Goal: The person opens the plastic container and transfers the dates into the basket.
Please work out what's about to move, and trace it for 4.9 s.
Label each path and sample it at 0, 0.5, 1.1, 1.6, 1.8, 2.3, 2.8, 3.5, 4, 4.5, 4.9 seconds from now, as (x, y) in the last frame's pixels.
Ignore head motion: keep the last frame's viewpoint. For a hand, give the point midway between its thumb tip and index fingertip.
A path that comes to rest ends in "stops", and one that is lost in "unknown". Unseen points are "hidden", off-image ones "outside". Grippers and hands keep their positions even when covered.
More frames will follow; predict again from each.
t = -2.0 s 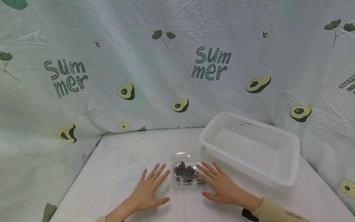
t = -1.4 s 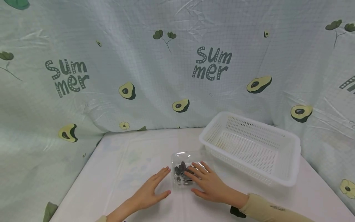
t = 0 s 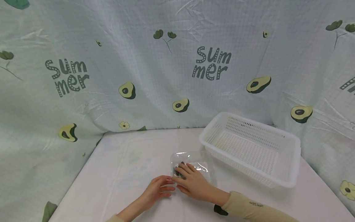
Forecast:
right hand: (172, 182) (170, 182) (172, 180) (173, 180) (173, 180) (172, 178) (173, 177) (174, 181) (186, 180) (202, 178) (210, 174)

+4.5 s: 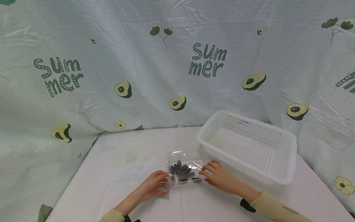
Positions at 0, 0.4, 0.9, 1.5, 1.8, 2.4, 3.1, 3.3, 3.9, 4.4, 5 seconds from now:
clear plastic clamshell container: (186, 167) (187, 166) (188, 165) (188, 165) (187, 165) (186, 162) (183, 162) (181, 161) (184, 164) stops
left hand: (167, 175) (167, 174) (167, 172) (168, 176) (167, 177) (164, 167) (164, 154) (161, 156) (165, 161) (164, 163) (168, 163)
right hand: (199, 177) (207, 173) (210, 168) (209, 158) (206, 149) (203, 138) (199, 134) (196, 134) (194, 145) (191, 158) (188, 167)

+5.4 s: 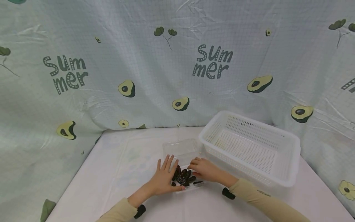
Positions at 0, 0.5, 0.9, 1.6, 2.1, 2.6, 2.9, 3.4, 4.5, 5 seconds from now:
dark brown date: (188, 174) (188, 174) (188, 175) (189, 175) (189, 175) (189, 173) (189, 172) (191, 173) (203, 171) (217, 164)
right hand: (187, 172) (187, 173) (188, 173) (188, 174) (188, 173) (188, 171) (188, 170) (190, 172) (204, 170) (218, 162)

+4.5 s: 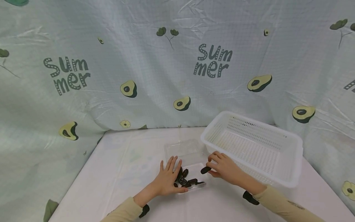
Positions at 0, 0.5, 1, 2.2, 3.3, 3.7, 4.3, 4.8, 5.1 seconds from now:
dark brown date: (206, 170) (220, 162) (236, 148) (237, 121) (231, 126) (231, 128) (224, 129) stops
right hand: (206, 169) (220, 161) (236, 148) (237, 120) (231, 126) (231, 128) (232, 129) (234, 130) (235, 132)

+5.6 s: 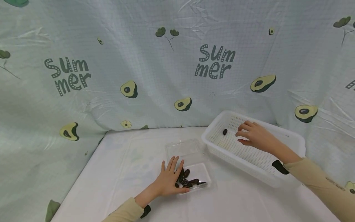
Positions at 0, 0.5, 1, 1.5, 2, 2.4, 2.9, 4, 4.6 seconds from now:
right hand: (234, 139) (226, 147) (210, 161) (199, 172) (194, 179) (193, 181) (192, 183) (193, 180) (197, 177)

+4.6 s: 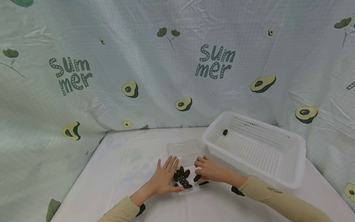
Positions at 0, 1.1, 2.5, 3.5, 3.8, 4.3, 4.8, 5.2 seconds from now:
dark brown date: (197, 178) (215, 165) (241, 131) (234, 126) (234, 129) (233, 132) (233, 134) (228, 138)
right hand: (197, 177) (215, 164) (240, 131) (235, 126) (234, 128) (233, 133) stops

